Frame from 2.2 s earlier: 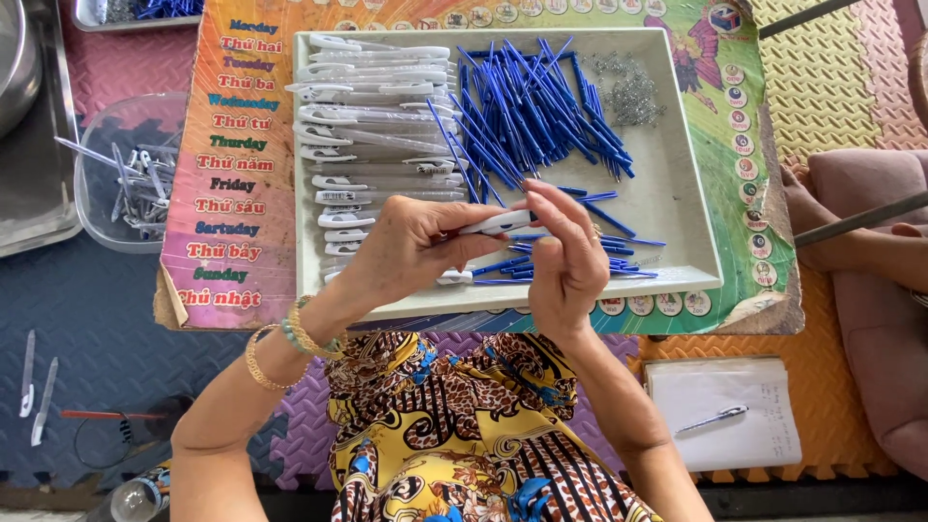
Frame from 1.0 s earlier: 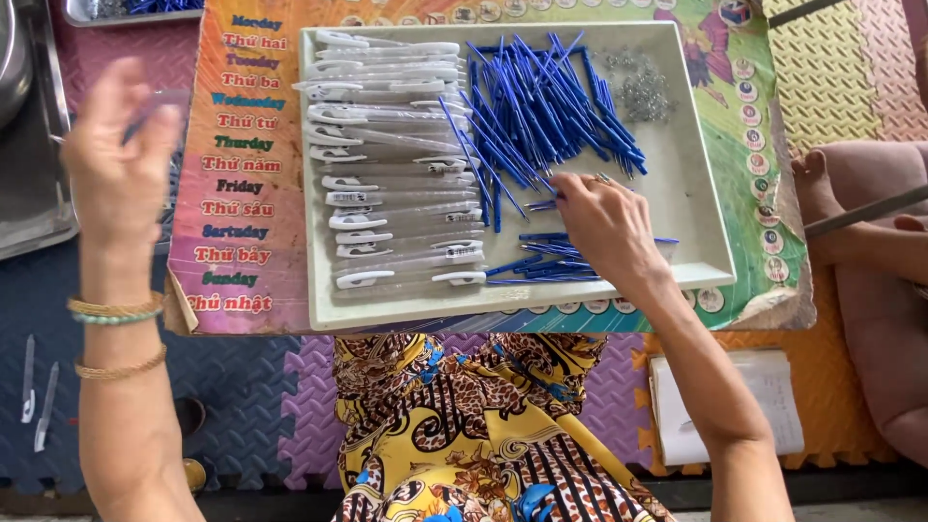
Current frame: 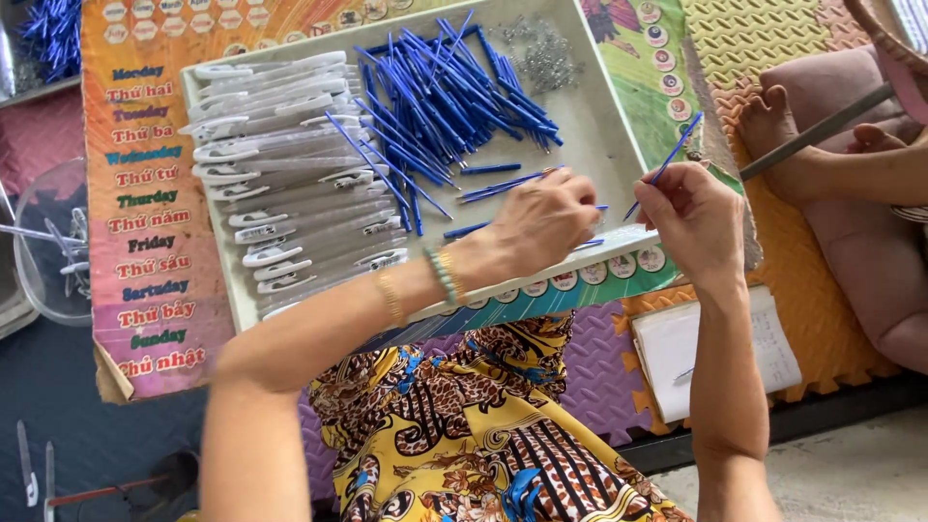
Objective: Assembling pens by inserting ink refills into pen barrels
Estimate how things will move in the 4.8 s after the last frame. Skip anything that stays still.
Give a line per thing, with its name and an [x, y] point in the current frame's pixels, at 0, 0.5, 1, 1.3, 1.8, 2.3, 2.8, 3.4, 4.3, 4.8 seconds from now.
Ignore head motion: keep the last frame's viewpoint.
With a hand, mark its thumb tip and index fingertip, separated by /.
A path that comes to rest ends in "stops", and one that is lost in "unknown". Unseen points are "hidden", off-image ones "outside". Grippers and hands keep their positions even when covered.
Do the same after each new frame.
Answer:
clear pen barrel with white clip: hidden hidden hidden hidden [367, 277] [364, 283] [333, 269] [356, 236] [374, 232] [351, 220]
thin blue ink refill: [664, 164] [707, 185] [699, 195] [670, 203] [547, 236] [445, 243] [449, 214] hidden hidden hidden
blue plastic pen plunger: hidden hidden hidden hidden hidden hidden hidden hidden [462, 202] [436, 240]
small metal spring: hidden hidden hidden [590, 219] [486, 247] [397, 267] hidden hidden hidden hidden
left hand: [590, 232]/[584, 224] [605, 217]/[593, 214] [589, 216]/[591, 216] [584, 220]/[591, 216] [375, 292]/[371, 270] [374, 290]/[371, 270] [360, 268]/[369, 250] [376, 244]/[373, 215] [391, 234]/[405, 195] [396, 222]/[400, 219]
right hand: [640, 188]/[644, 184] [668, 194]/[671, 196] [658, 200]/[662, 202] [626, 207]/[632, 209] [498, 245]/[504, 240] [413, 261]/[413, 253] [392, 248]/[391, 233] [434, 265]/[421, 261] [473, 183]/[465, 164] [450, 295]/[448, 217]

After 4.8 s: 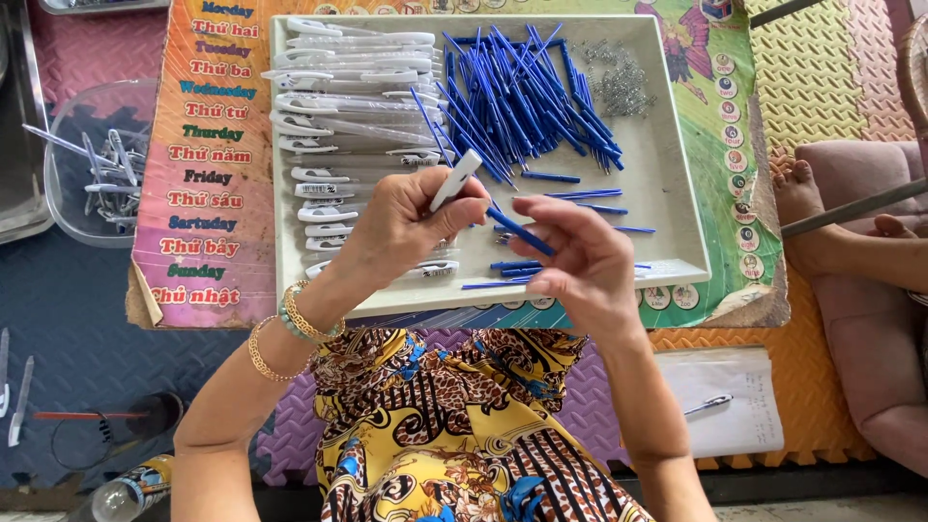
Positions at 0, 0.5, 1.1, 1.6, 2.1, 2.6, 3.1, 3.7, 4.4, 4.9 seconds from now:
clear pen barrel with white clip: [442, 196] [462, 226] [460, 230] [458, 227] [454, 224] [454, 220] [469, 230] [465, 218] outside hidden
blue plastic pen plunger: [521, 232] [577, 199] [562, 213] [551, 212] [543, 206] [538, 200] [537, 221] [521, 192] outside hidden
left hand: [486, 206]/[488, 205] [484, 236]/[500, 199] [485, 247]/[498, 216] [485, 241]/[494, 217] [479, 238]/[488, 212] [479, 235]/[489, 206] [496, 242]/[507, 213] [471, 229]/[493, 206] outside [31, 117]/outside
right hand: [523, 287]/[535, 212] [606, 204]/[606, 192] [575, 210]/[577, 199] [555, 208]/[556, 203] [548, 204]/[546, 194] [546, 216]/[559, 185] [539, 212]/[540, 210] [530, 223]/[528, 182] [491, 218]/[490, 206] [498, 185]/[493, 168]

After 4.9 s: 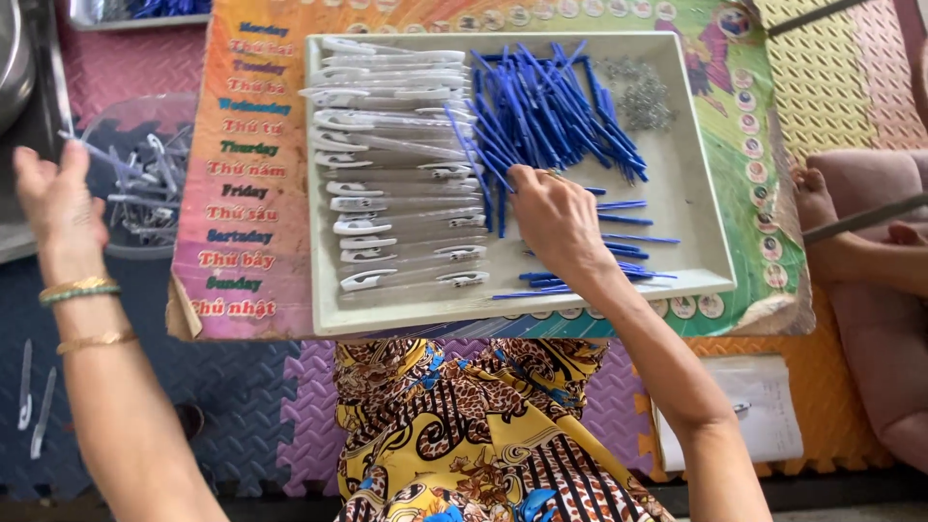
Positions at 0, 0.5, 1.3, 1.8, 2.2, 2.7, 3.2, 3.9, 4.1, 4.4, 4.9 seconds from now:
clear pen barrel with white clip: [415, 225] [415, 225] hidden hidden hidden [435, 218] [418, 147] [448, 168] [457, 171] [504, 201] [498, 220]
thin blue ink refill: hidden [656, 105] [689, 147] [667, 178] [630, 201] [606, 210] [634, 234] [648, 234] [643, 233] [701, 218] [580, 181]
small metal spring: hidden hidden hidden [563, 210] [568, 219] [543, 227] [551, 225] [557, 214] [557, 215] hidden hidden
left hand: [73, 132]/[31, 139] [283, 84]/[261, 30] [523, 189]/[532, 153] [559, 222]/[568, 203] [567, 226]/[579, 207] [443, 235]/[442, 210] [413, 121]/[388, 95] [414, 136]/[406, 127] [424, 140]/[417, 133] [460, 189]/[444, 173] [524, 233]/[534, 207]
right hand: [524, 195]/[518, 179] [655, 135]/[662, 140] [677, 140]/[674, 142] [636, 185]/[628, 175] [590, 211]/[587, 202] [573, 220]/[566, 211] [595, 230]/[597, 223] [605, 226]/[606, 219] [597, 224]/[598, 219] [644, 205]/[645, 206] [604, 186]/[600, 161]

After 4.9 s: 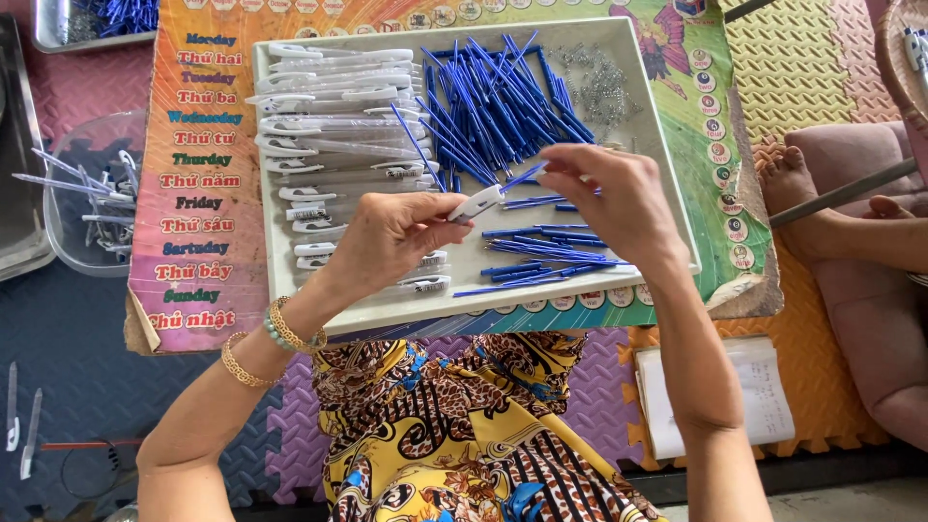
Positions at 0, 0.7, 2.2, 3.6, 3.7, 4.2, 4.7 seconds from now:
clear pen barrel with white clip: [442, 220] [440, 219] [443, 223] [437, 210] [436, 208] [416, 208] [417, 209]
blue plastic pen plunger: [547, 178] [565, 176] [544, 191] [512, 180] [511, 177] [520, 173] [509, 177]
left hand: [467, 232]/[476, 205] [467, 226]/[478, 192] [462, 234]/[476, 207] [451, 217]/[461, 196] [450, 216]/[460, 194] [435, 216]/[442, 189] [436, 217]/[443, 192]
right hand: [549, 179]/[543, 154] [554, 197]/[575, 152] [540, 194]/[536, 182] [521, 173]/[521, 164] [522, 172]/[521, 162] [562, 159]/[562, 154] [546, 162]/[549, 164]

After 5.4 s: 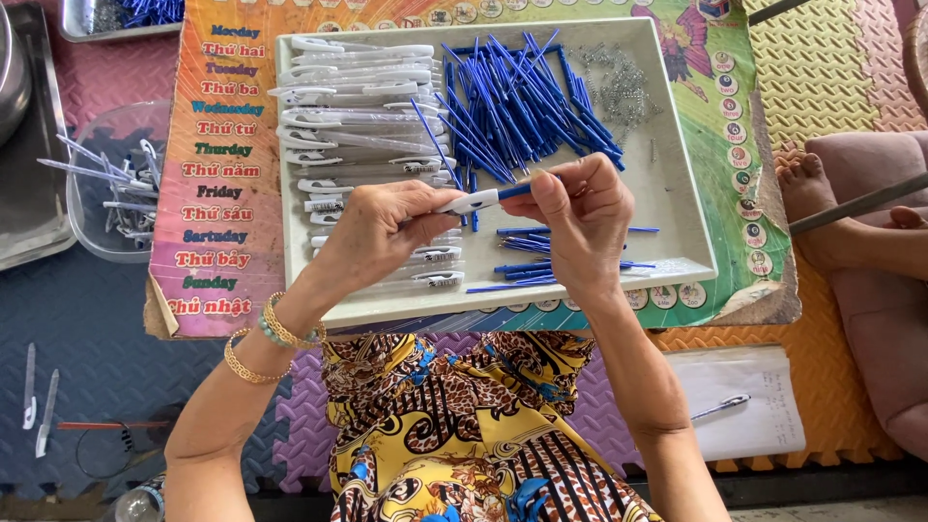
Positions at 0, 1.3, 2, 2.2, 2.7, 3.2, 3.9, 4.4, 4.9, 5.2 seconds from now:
clear pen barrel with white clip: [439, 210] outside [88, 211] [120, 211] stops
clear pen barrel with white clip: [406, 283] [406, 283] [406, 283] [406, 283] [406, 283] [406, 283] [406, 283] [422, 274] [405, 264] [412, 258]
thin blue ink refill: [436, 145] [436, 145] [465, 137] [644, 104] [617, 139] [644, 160] [594, 200] [526, 257] [522, 252] [552, 209]
small metal spring: hidden hidden hidden hidden hidden [515, 205] [511, 211] [480, 272] [456, 260] [474, 240]
left hand: [459, 218]/[468, 198] outside [91, 166]/[83, 185] [61, 136]/[73, 148] [395, 145]/[401, 112] [503, 216]/[513, 211] [498, 222]/[507, 212] [444, 273]/[446, 253] [422, 275]/[429, 256] [440, 258]/[466, 226]
right hand: [542, 177]/[547, 181] [511, 182]/[511, 169] [488, 158]/[478, 133] [634, 146]/[635, 142] [622, 180]/[628, 169] [589, 186]/[592, 174] [544, 205]/[563, 201] [493, 275]/[499, 264] [473, 265]/[482, 252] [496, 233]/[507, 219]

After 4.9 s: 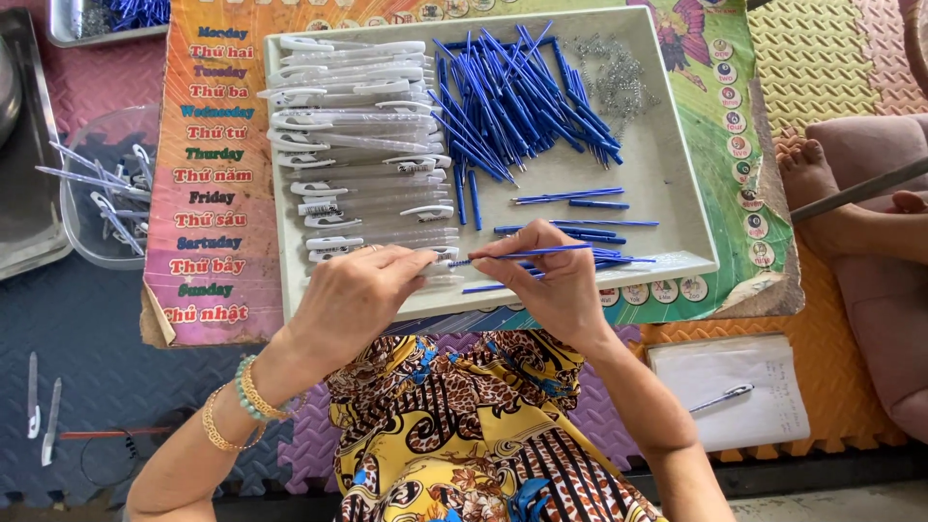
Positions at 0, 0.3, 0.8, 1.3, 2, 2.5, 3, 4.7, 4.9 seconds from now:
clear pen barrel with white clip: [406, 270] [413, 266] [435, 251] [421, 228] [417, 230] [423, 234] [422, 233] outside [58, 248]
thin blue ink refill: [525, 254] [555, 211] [527, 202] hidden hidden hidden hidden hidden hidden
blue plastic pen plunger: [474, 199] [474, 199] [474, 199] [489, 193] [504, 208] [528, 195] [516, 197] outside [6, 265]
small metal spring: [458, 264] [476, 244] hidden hidden hidden hidden hidden hidden hidden
left hand: [424, 279]/[430, 259] [441, 263]/[467, 229] [447, 254]/[478, 210] [440, 243]/[458, 200] [466, 235]/[471, 222] [456, 241]/[470, 205] [452, 242]/[463, 213] outside [37, 238]/[41, 244]
right hand: [475, 268]/[484, 254] [498, 237]/[509, 222] [492, 229]/[485, 173] [501, 206]/[496, 179] [504, 214]/[498, 198] [548, 188]/[548, 179] [527, 193]/[519, 184] [479, 170]/[485, 149] [488, 159]/[495, 142]

